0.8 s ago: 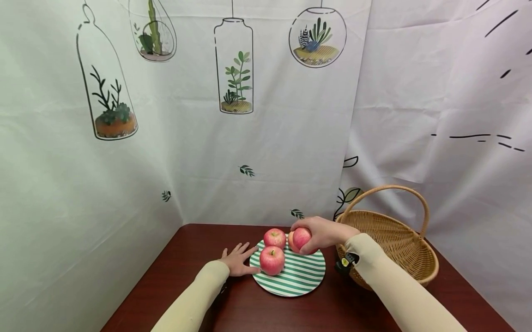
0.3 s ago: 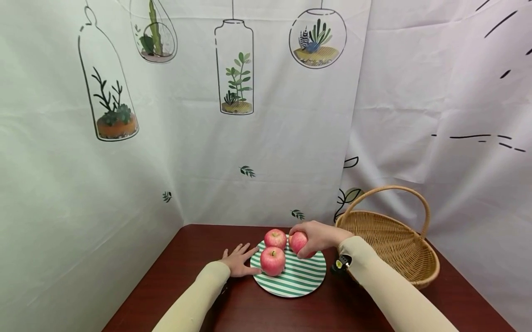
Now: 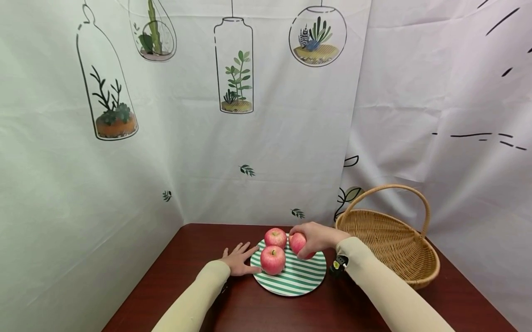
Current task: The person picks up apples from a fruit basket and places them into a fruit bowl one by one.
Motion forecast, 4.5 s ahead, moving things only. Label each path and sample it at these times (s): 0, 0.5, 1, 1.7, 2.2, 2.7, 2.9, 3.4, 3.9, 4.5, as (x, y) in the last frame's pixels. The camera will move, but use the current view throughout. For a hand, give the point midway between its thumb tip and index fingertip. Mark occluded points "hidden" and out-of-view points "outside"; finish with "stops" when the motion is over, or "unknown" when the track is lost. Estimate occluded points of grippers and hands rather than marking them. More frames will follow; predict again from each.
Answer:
red apple: (301, 243) (302, 248) (301, 250) (300, 255) (299, 259) (299, 261) (299, 261) (297, 260) (300, 260) (302, 260)
right hand: (291, 251) (292, 256) (289, 256) (287, 261) (286, 266) (286, 270) (285, 270) (286, 266) (290, 266) (290, 263)

